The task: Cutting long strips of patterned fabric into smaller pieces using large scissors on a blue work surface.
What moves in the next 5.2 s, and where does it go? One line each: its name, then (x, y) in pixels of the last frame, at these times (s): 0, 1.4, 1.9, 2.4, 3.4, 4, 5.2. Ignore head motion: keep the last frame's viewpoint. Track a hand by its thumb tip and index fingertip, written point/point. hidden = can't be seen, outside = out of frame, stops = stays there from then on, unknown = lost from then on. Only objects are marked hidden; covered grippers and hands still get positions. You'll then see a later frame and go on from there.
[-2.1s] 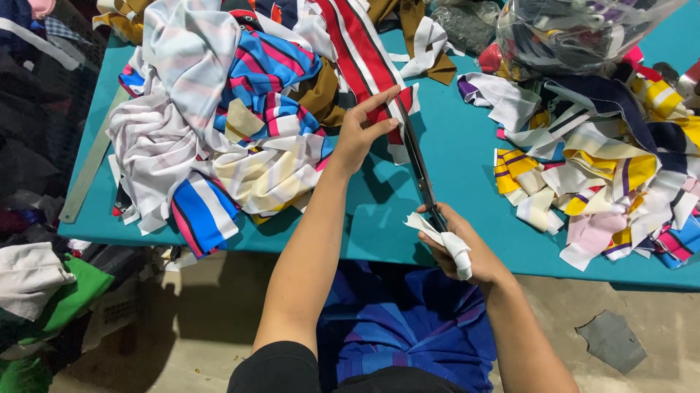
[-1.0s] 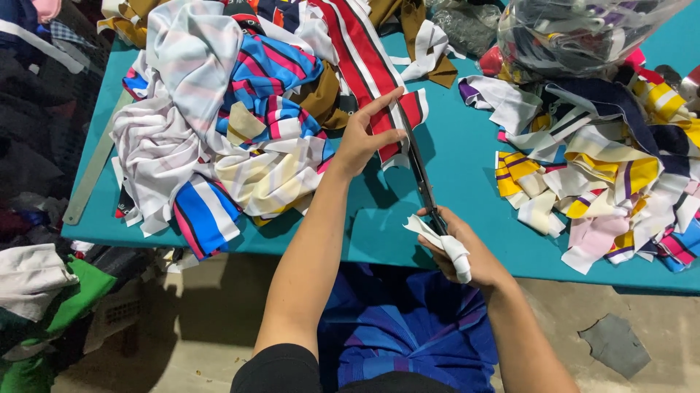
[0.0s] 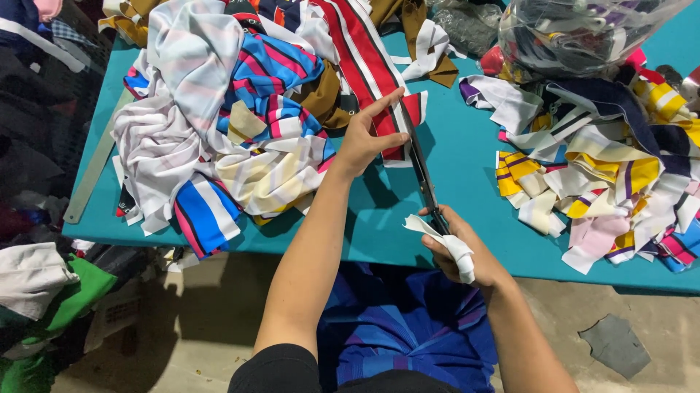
large black scissors with cloth-wrapped handle: (425, 186) (426, 184) (425, 184) (425, 184) (499, 133) (476, 166) (498, 112)
red fabric strip with white and black stripes: (366, 66) (367, 67) (365, 65) (365, 65) (366, 66) (364, 69) (390, 90)
left hand: (409, 138)/(399, 88) (417, 149)/(401, 88) (404, 124)/(395, 84) (402, 125)/(396, 87) (401, 129)/(394, 90) (400, 132)/(395, 89) (395, 103)/(383, 99)
right hand: (421, 236)/(418, 216) (421, 232)/(416, 215) (421, 233)/(415, 216) (422, 234)/(415, 215) (455, 188)/(499, 155) (466, 218)/(491, 173) (466, 155)/(506, 122)

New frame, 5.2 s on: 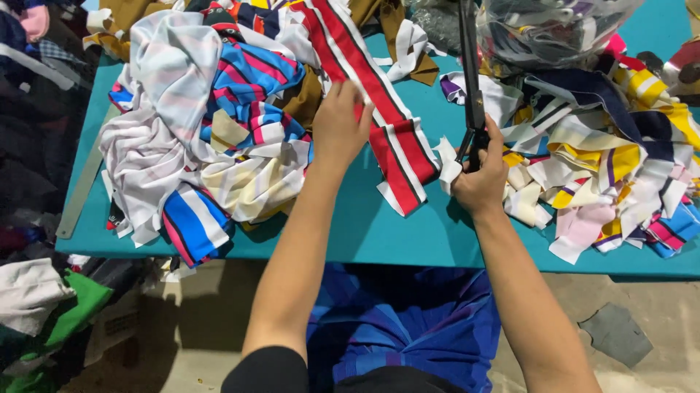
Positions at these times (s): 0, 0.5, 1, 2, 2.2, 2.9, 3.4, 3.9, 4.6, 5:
large black scissors with cloth-wrapped handle: (475, 109) (445, 106) (478, 130) (410, 97) (430, 95) (401, 98) (442, 93) (405, 119) (434, 109) (427, 109)
red fabric strip with white and black stripes: (366, 93) (354, 79) (352, 80) (351, 81) (350, 80) (347, 79) (349, 81) (349, 81) (355, 79) (354, 82)
left hand: (372, 106)/(360, 103) (382, 135)/(379, 145) (384, 145)/(395, 139) (362, 136)/(378, 125) (368, 140)/(384, 129) (361, 132)/(371, 122) (381, 155)/(397, 119) (378, 151)/(381, 119) (402, 146)/(412, 133) (405, 156)/(415, 137)
right hand: (447, 153)/(483, 118) (440, 157)/(464, 117) (490, 197)/(483, 145) (389, 141)/(408, 105) (412, 145)/(432, 102) (376, 142)/(404, 112) (423, 142)/(448, 109) (410, 161)/(417, 125) (427, 155)/(448, 122) (425, 156)/(444, 119)

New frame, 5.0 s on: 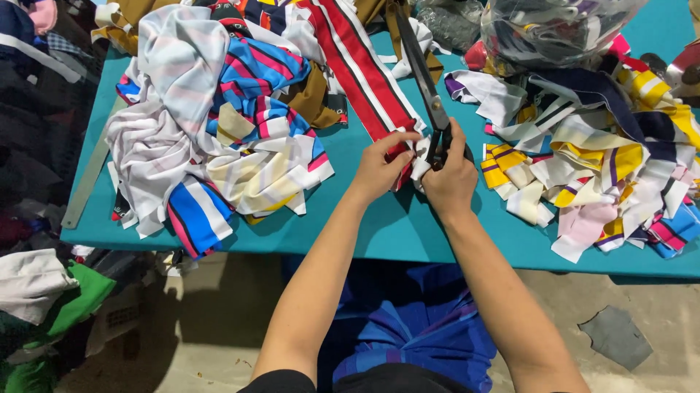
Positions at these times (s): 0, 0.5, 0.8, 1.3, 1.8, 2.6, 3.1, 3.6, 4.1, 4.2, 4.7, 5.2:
large black scissors with cloth-wrapped handle: (434, 107) (451, 109) (456, 104) (451, 183) (427, 204) (415, 188) stops
left hand: (412, 153)/(422, 135) (413, 162)/(427, 150) (401, 149)/(420, 143) (393, 131)/(390, 104) (388, 127)/(390, 101) (398, 143)/(387, 94) (399, 135)/(384, 89) (400, 141)/(383, 89) (400, 142)/(384, 90) (399, 142)/(383, 90) (399, 131)/(388, 91) (392, 133)/(383, 91)
right hand: (431, 154)/(452, 117) (445, 149)/(466, 117) (446, 156)/(467, 116) (450, 220)/(443, 189) (440, 254)/(425, 230) (423, 229)/(408, 213) (414, 225)/(403, 208) stops

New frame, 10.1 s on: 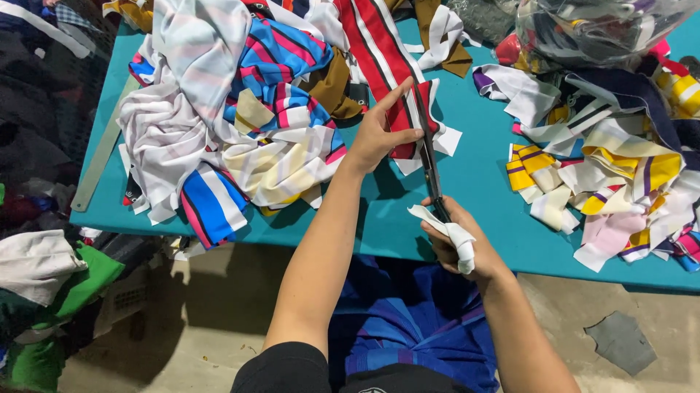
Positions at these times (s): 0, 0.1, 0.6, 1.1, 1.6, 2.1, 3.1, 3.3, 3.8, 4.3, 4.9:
large black scissors with cloth-wrapped handle: (432, 176) (432, 175) (430, 178) (430, 180) (432, 178) (431, 178) (430, 178) (431, 179) (430, 177) (440, 194) (486, 88)
left hand: (426, 133)/(412, 77) (426, 132)/(412, 77) (418, 116)/(410, 77) (416, 121)/(407, 73) (421, 132)/(408, 79) (424, 136)/(408, 77) (421, 135)/(409, 77) (422, 138)/(410, 77) (421, 141)/(409, 77) (390, 100)/(391, 74) (409, 112)/(408, 81)
right hand: (422, 220)/(419, 207) (424, 220)/(418, 206) (429, 224)/(418, 208) (426, 227)/(417, 208) (429, 223)/(419, 207) (427, 223)/(417, 208) (424, 225)/(418, 211) (425, 224)/(420, 210) (423, 222)/(417, 209) (452, 251)/(445, 212) (445, 125)/(487, 84)

